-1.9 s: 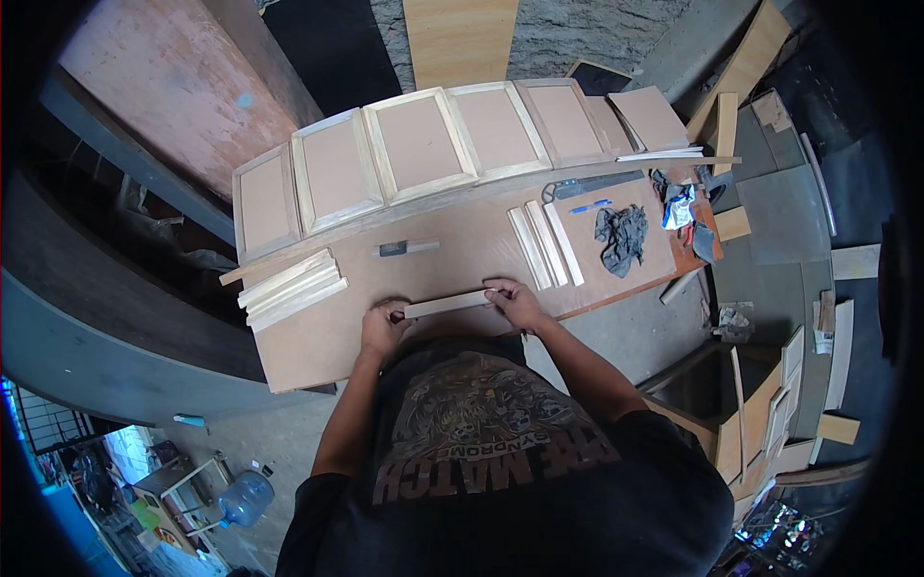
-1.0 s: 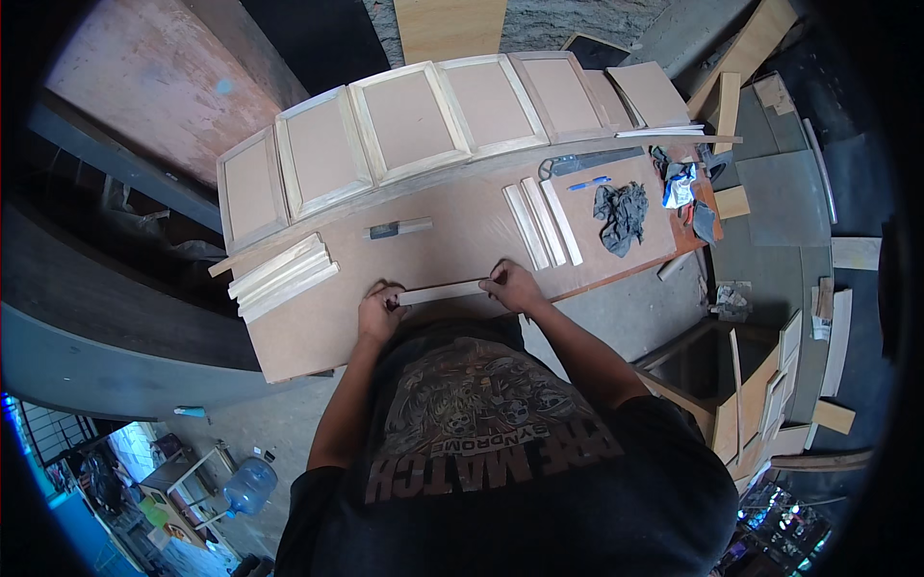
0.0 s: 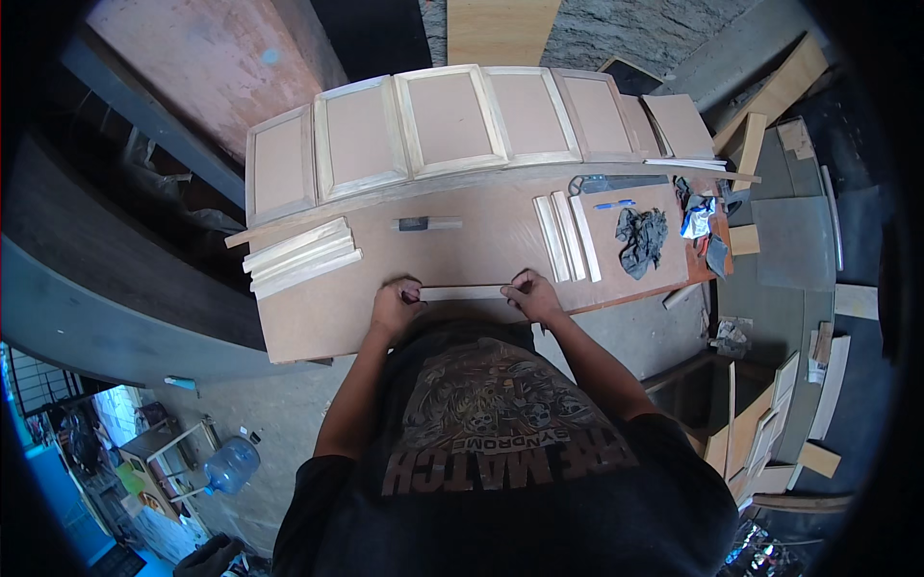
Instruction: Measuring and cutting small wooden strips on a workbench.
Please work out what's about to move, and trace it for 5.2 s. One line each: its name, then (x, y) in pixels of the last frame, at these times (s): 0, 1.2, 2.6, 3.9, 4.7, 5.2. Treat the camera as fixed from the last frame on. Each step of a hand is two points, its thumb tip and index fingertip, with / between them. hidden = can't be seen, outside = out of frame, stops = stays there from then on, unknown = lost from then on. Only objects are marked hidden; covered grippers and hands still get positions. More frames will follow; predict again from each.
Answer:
short pale wooden strip: (462, 293) (484, 280) (478, 284) (475, 278) (470, 288) (469, 289)
left hand: (424, 303)/(418, 288) (447, 284)/(449, 254) (445, 291)/(449, 272) (455, 288)/(459, 267) (431, 298)/(429, 281) (423, 299)/(425, 284)
right hand: (503, 289)/(515, 288) (516, 287)/(519, 286) (508, 287)/(519, 277) (478, 288)/(475, 269) (501, 303)/(502, 277) (509, 302)/(509, 279)

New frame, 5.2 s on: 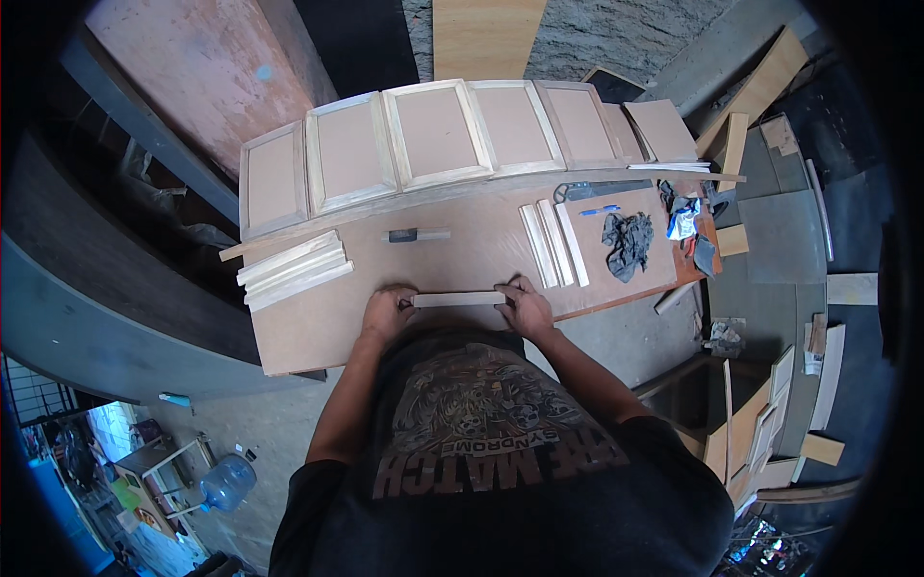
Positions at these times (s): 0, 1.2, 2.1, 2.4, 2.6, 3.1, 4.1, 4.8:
short pale wooden strip: (459, 299) (455, 298) (454, 297) (454, 297) (456, 297) (456, 298) (474, 271) (554, 261)
right hand: (499, 310)/(497, 288) (498, 302)/(498, 284) (496, 303)/(500, 283) (496, 303)/(499, 283) (498, 304)/(501, 284) (497, 305)/(500, 285) (515, 264)/(521, 245) (578, 225)/(571, 223)

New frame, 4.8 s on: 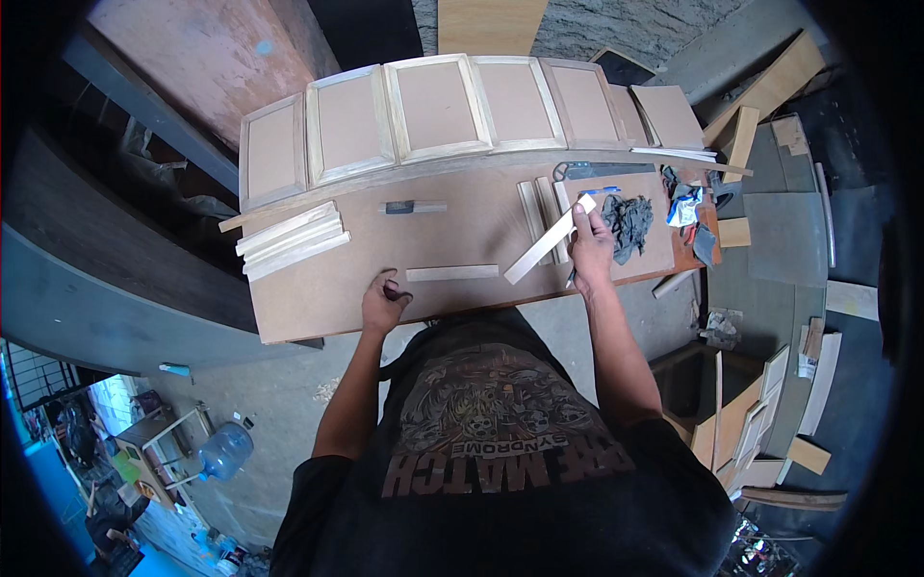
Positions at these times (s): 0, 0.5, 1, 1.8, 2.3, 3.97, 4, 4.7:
short pale wooden strip: (549, 239) (517, 250) (460, 262) (463, 269) (456, 274) (440, 267) stops
short pale wooden strip: (452, 273) (449, 275) (441, 279) (441, 289) (451, 290) hidden hidden hidden
left hand: (410, 296)/(395, 272) (402, 290)/(398, 274) (397, 294)/(394, 276) (412, 296)/(411, 272) (420, 294)/(426, 278) (407, 280)/(409, 264) stops
right hand: (575, 205)/(568, 203) (501, 226)/(501, 219) (434, 269)/(433, 257) (446, 272)/(443, 264) (455, 268)/(456, 255) (469, 271)/(465, 254) stops

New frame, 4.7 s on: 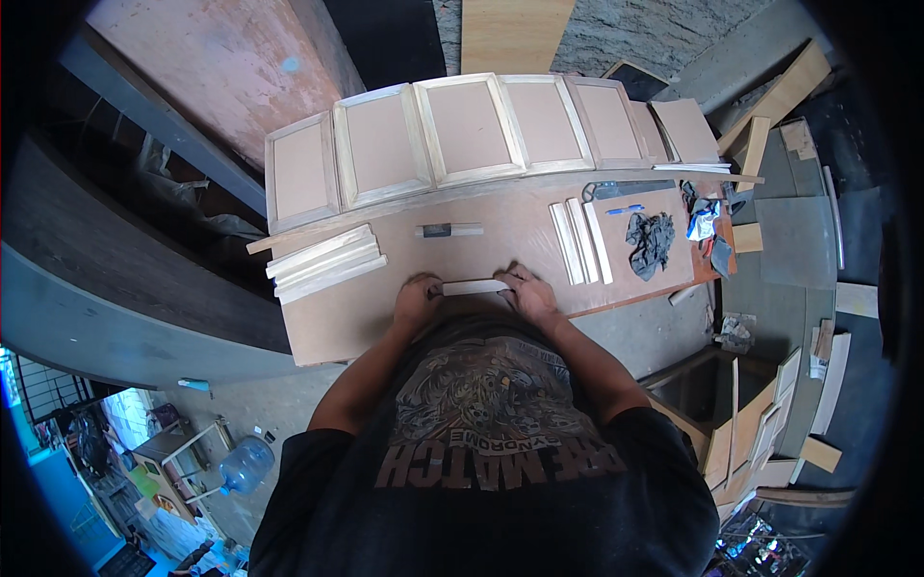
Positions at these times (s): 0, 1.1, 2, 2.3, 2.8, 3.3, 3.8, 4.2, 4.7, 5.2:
left hand: (439, 297)/(440, 284) (425, 296)/(426, 282) (418, 298)/(415, 283) (417, 298)/(414, 284) (419, 298)/(415, 284) (421, 299)/(418, 280) (425, 289)/(425, 274) (442, 278)/(441, 259) (441, 275)/(443, 256) (430, 292)/(427, 278)

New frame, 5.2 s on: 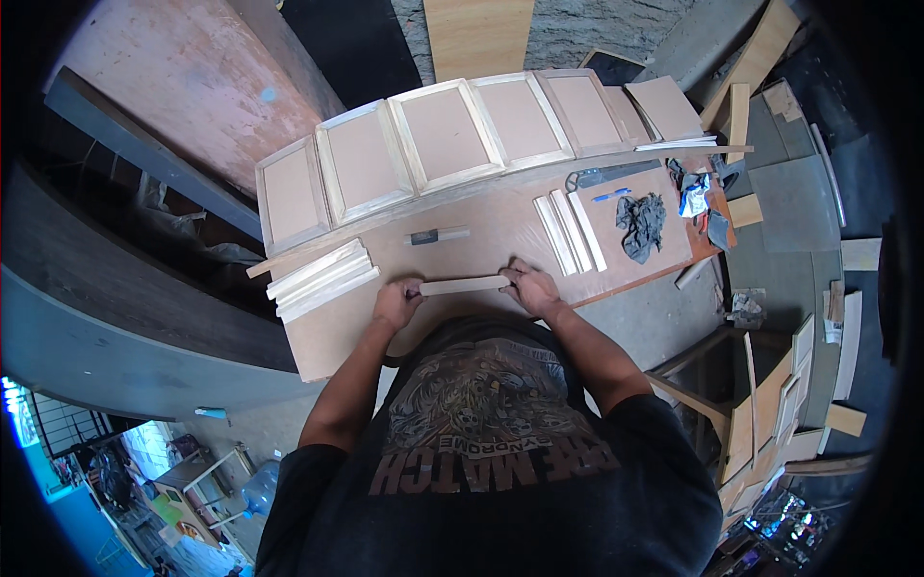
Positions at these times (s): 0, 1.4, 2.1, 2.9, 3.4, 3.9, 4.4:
left hand: (425, 299)/(422, 285) (407, 316)/(395, 293) (383, 309)/(379, 304) (386, 307)/(387, 312) (394, 255)/(390, 259) (386, 314)/(382, 315) (386, 316)/(384, 316)
right hand: (504, 289)/(503, 272) (470, 235)/(485, 206) (552, 225)/(546, 230) (534, 178)/(532, 180) (531, 185)/(535, 180) stops

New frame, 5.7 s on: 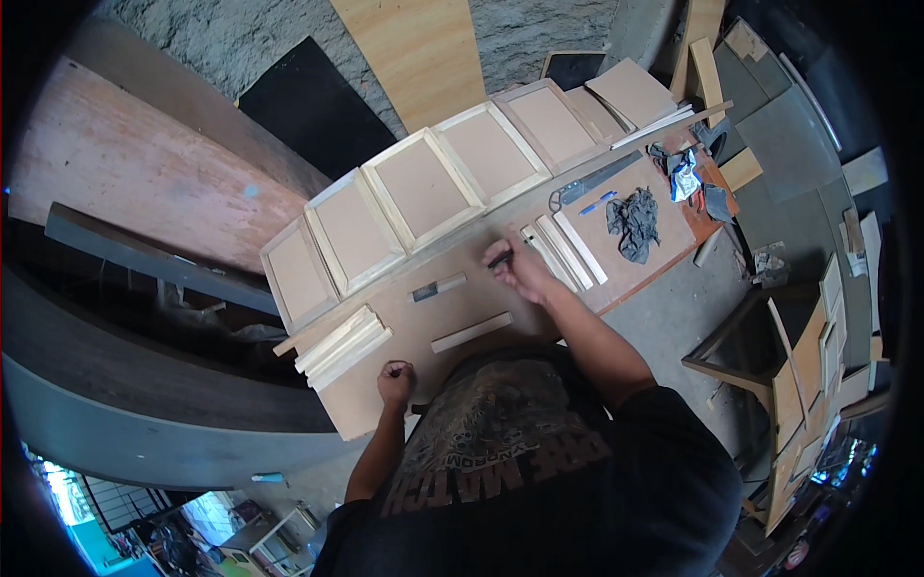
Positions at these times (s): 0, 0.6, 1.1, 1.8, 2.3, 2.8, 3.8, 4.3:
black pen: (500, 260) (555, 304) (549, 318) (533, 321) (535, 318) (595, 226) (584, 212) (579, 205)
left hand: (408, 363)/(407, 366) (470, 318)/(442, 294) (471, 289)/(438, 286) stops
right hand: (503, 229)/(485, 254) (533, 299)/(536, 300) (532, 313)/(536, 310) (518, 317)/(523, 313) (520, 314)/(524, 311) (578, 210)/(580, 208) (585, 198)/(575, 193) (584, 197)/(572, 192)

